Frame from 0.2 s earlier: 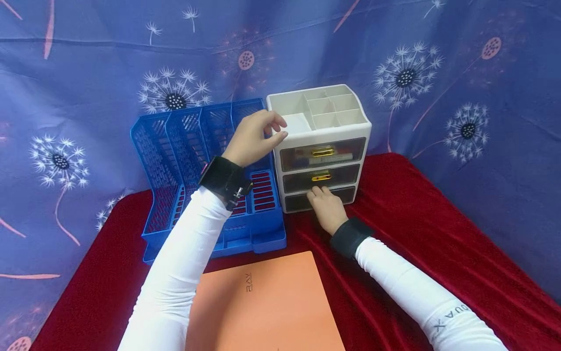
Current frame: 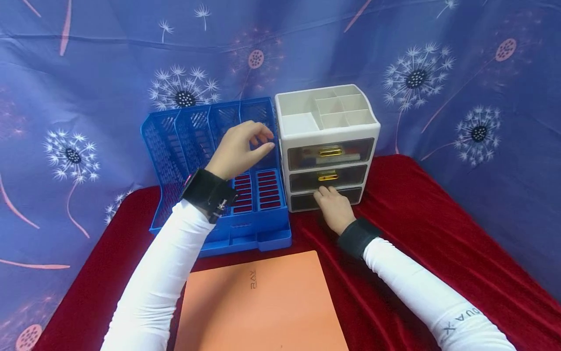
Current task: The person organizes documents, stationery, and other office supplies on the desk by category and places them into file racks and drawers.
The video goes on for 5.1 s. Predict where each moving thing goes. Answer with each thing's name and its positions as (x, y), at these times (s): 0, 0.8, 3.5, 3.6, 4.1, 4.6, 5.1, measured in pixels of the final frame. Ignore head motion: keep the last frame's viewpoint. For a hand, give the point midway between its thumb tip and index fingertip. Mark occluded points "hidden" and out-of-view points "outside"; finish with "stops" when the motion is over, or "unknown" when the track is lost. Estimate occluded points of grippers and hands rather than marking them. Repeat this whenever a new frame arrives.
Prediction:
orange folder: (259, 309) (259, 309) (252, 297) (251, 296) (249, 291) (245, 256) (242, 213)
left hand: (277, 141) (193, 213) (183, 325) (183, 324) (181, 305) (171, 245) (162, 198)
right hand: (328, 200) (326, 205) (329, 287) (328, 287) (322, 276) (332, 231) (338, 208)

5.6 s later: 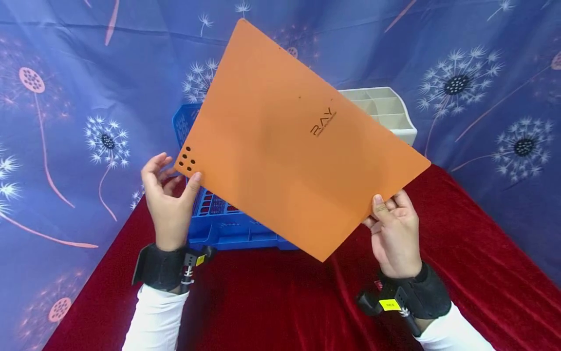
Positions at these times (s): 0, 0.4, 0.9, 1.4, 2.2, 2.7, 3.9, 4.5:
orange folder: (291, 148) (282, 132) (278, 132) (260, 131) (289, 170) (296, 182) (301, 190) (300, 193)
left hand: (182, 162) (211, 171) (236, 179) (217, 174) (231, 180) (240, 184) (246, 187) (245, 185)
right hand: (383, 187) (372, 178) (364, 181) (356, 177) (357, 174) (367, 168) (369, 170) (365, 171)

